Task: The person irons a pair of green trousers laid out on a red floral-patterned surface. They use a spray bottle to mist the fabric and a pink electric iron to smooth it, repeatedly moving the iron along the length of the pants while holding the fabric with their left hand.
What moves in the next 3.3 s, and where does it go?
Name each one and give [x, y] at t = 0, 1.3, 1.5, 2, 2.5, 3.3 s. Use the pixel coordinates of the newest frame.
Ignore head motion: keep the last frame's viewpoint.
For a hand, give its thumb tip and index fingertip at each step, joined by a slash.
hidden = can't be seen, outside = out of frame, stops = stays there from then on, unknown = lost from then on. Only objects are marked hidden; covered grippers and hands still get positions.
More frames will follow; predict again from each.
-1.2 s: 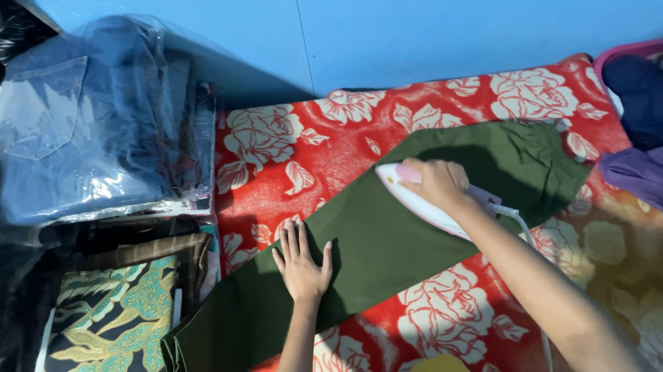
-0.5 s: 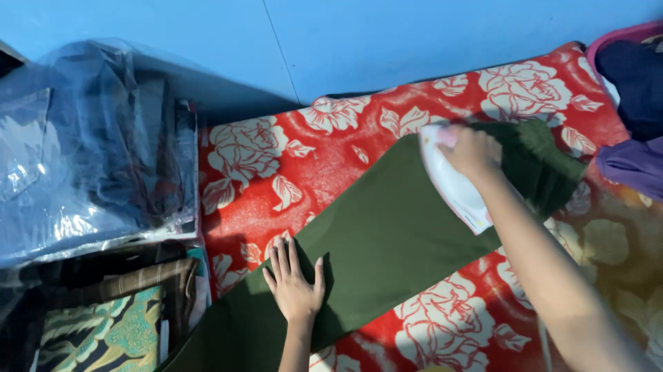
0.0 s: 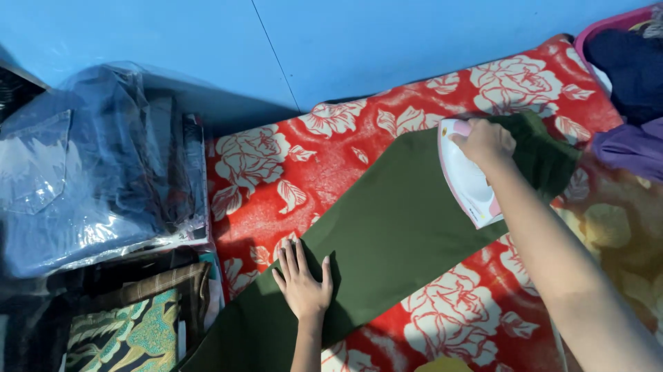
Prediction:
pink and white electric iron: [470, 173] [510, 245] [426, 243] [481, 213] [487, 188] [460, 177]
left hand: [327, 259]/[295, 240] [346, 292]/[314, 264] [347, 293]/[314, 265] [348, 294]/[313, 266] [348, 295]/[314, 267] [345, 298]/[312, 272]
right hand: [451, 136]/[468, 126] [478, 214]/[483, 196] [388, 230]/[391, 211] [447, 196]/[458, 176] [466, 155]/[484, 146] [440, 141]/[458, 138]

